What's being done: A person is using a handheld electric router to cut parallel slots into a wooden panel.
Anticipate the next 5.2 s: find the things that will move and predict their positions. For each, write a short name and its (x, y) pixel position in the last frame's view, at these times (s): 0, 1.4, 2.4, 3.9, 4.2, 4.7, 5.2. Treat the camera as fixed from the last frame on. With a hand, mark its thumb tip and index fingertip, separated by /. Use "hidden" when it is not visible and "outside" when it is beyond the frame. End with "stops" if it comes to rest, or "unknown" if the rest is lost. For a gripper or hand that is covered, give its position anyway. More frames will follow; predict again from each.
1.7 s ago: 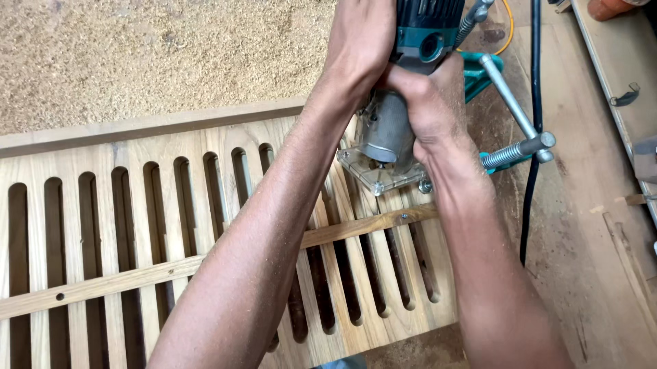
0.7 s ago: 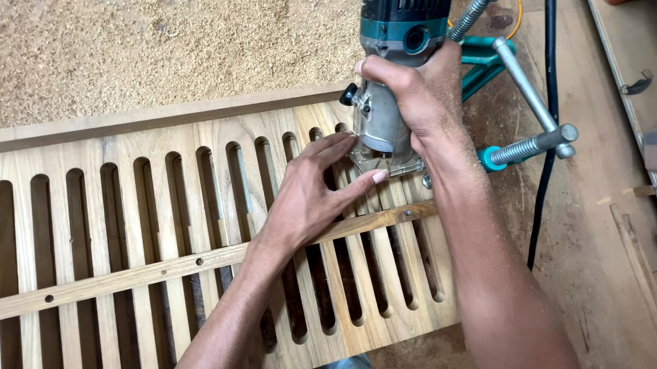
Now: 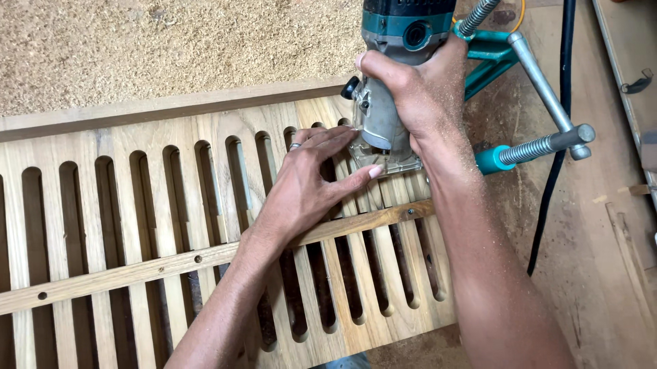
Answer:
teal and black electric router: (398, 70) (430, 104) (423, 131) (429, 135) (428, 127) (429, 122) (427, 117)
left hand: (378, 171)/(358, 128) (374, 196)/(357, 134) (373, 201)/(356, 140) (373, 191)/(355, 133) (373, 182)/(353, 127) (377, 180)/(351, 131) (375, 175)/(348, 138)
right hand: (362, 53)/(391, 38) (375, 111)/(411, 73) (374, 148)/(423, 90) (376, 138)/(397, 105) (378, 131)/(410, 97) (372, 136)/(410, 90) (381, 128)/(428, 86)

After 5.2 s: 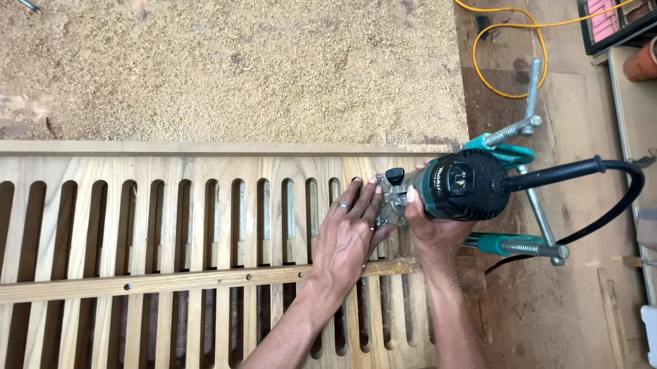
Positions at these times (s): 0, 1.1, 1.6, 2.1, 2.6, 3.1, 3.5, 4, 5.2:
teal and black electric router: (448, 190) (448, 159) (449, 152) (446, 156) (449, 180) (452, 170) (448, 174) (435, 186) (442, 203)
left hand: (398, 225)/(380, 190) (395, 205)/(380, 168) (398, 206)/(386, 168) (419, 263)/(389, 175) (410, 283)/(391, 196) (409, 274)/(387, 211) (416, 287)/(419, 254) (423, 315)/(432, 268) (406, 277)/(390, 192)
right hand: (409, 191)/(453, 167) (406, 164)/(451, 135) (406, 171)/(445, 146) (410, 174)/(442, 154) (412, 202)/(437, 174) (413, 193)/(441, 165) (416, 196)/(424, 182) (407, 209)/(429, 179) (405, 221)/(427, 194)

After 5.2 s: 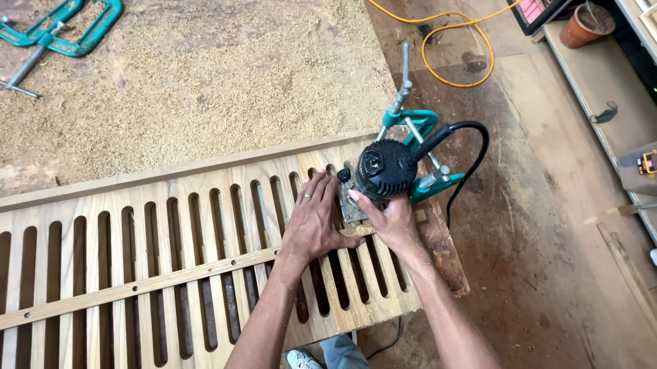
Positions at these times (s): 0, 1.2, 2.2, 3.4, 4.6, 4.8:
teal and black electric router: (379, 176) (381, 181) (381, 191) (380, 175) (368, 147) (371, 147)
left hand: (364, 244)/(337, 178) (364, 247)/(338, 181) (366, 247)/(335, 185) (366, 255)/(333, 201) (366, 251)/(329, 171) (365, 248)/(333, 172)
right hand: (353, 198)/(367, 173) (355, 199)/(363, 181) (353, 205)/(369, 184) (350, 190)/(368, 168) (343, 162)/(350, 155) (343, 169)/(358, 149)

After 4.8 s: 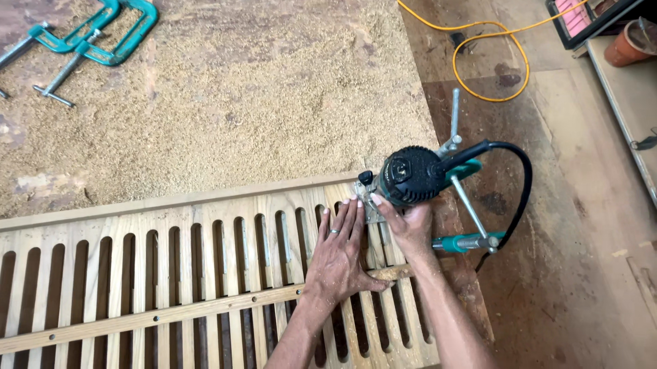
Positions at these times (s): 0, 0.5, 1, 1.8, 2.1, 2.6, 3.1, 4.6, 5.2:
teal and black electric router: (403, 181) (405, 189) (415, 212) (412, 216) (418, 223) (416, 215) (415, 188) (393, 165) (404, 170)
left hand: (390, 290)/(361, 205) (391, 289)/(365, 216) (392, 282)/(371, 237) (388, 289)/(368, 244) (386, 285)/(371, 249) (374, 256)/(371, 237) (380, 249)/(366, 202) (382, 250)/(371, 212) (311, 264)/(309, 245)
right hand: (372, 201)/(388, 180) (368, 198)/(406, 177) (381, 218)/(391, 210) (376, 230)/(389, 211) (386, 236)/(402, 214) (373, 225)/(410, 182) (373, 189)/(388, 179) (369, 167)/(383, 163) (363, 163)/(381, 161)

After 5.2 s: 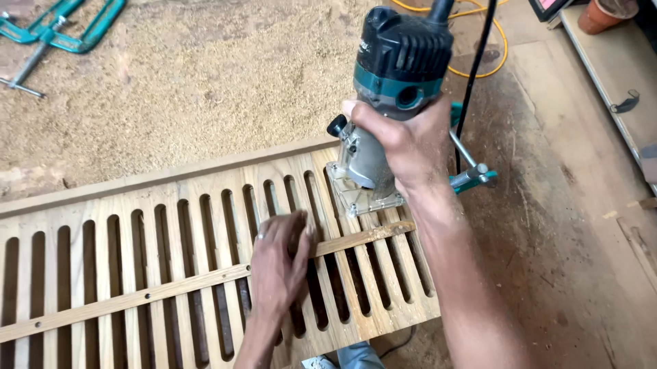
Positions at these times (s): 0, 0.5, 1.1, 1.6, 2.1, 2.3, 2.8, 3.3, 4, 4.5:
teal and black electric router: (390, 103) (629, 145) (389, 163) (367, 133) (373, 129) (369, 123) (363, 127) (362, 126) (382, 153) (386, 172)
left hand: (306, 230)/(302, 213) (310, 237)/(304, 218) (263, 225)/(281, 184) (330, 220)/(320, 182) (347, 215)/(331, 173) (346, 207)/(333, 166) (351, 207)/(341, 177) (351, 207)/(339, 175) (353, 222)/(335, 178) (351, 226)/(337, 180)
right hand: (348, 100)/(366, 98) outside (337, 166)/(405, 123) (324, 144)/(353, 123) (334, 136)/(351, 123) (333, 117)/(353, 119) (335, 126)/(351, 123) (333, 126)/(347, 124) (347, 162)/(374, 136) (348, 175)/(361, 156)

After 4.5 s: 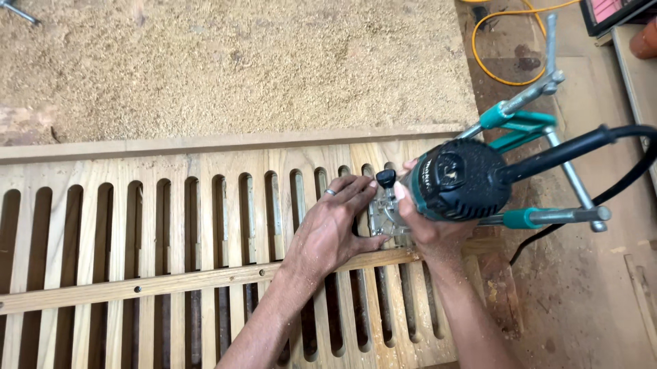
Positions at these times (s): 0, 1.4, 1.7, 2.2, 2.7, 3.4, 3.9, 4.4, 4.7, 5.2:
teal and black electric router: (443, 188) (433, 182) (432, 174) (430, 158) (425, 148) (429, 149) (428, 169) (432, 176) (432, 170) (431, 178)
left hand: (386, 242)/(376, 184) (390, 228)/(372, 176) (389, 220)/(371, 172) (387, 204)/(371, 166) (385, 194)/(367, 160) (411, 246)/(370, 169) (409, 277)/(372, 185) (431, 281)/(410, 248) (430, 284)/(424, 254) (415, 288)/(372, 180)
right hand: (396, 183)/(420, 163) (384, 187)/(415, 160) (377, 179)/(416, 155) (382, 162)/(414, 135) (380, 158)/(436, 127) (392, 175)/(416, 147) (394, 189)/(413, 166) (397, 196)/(399, 190) (399, 188)/(407, 175) (398, 203)/(409, 178)

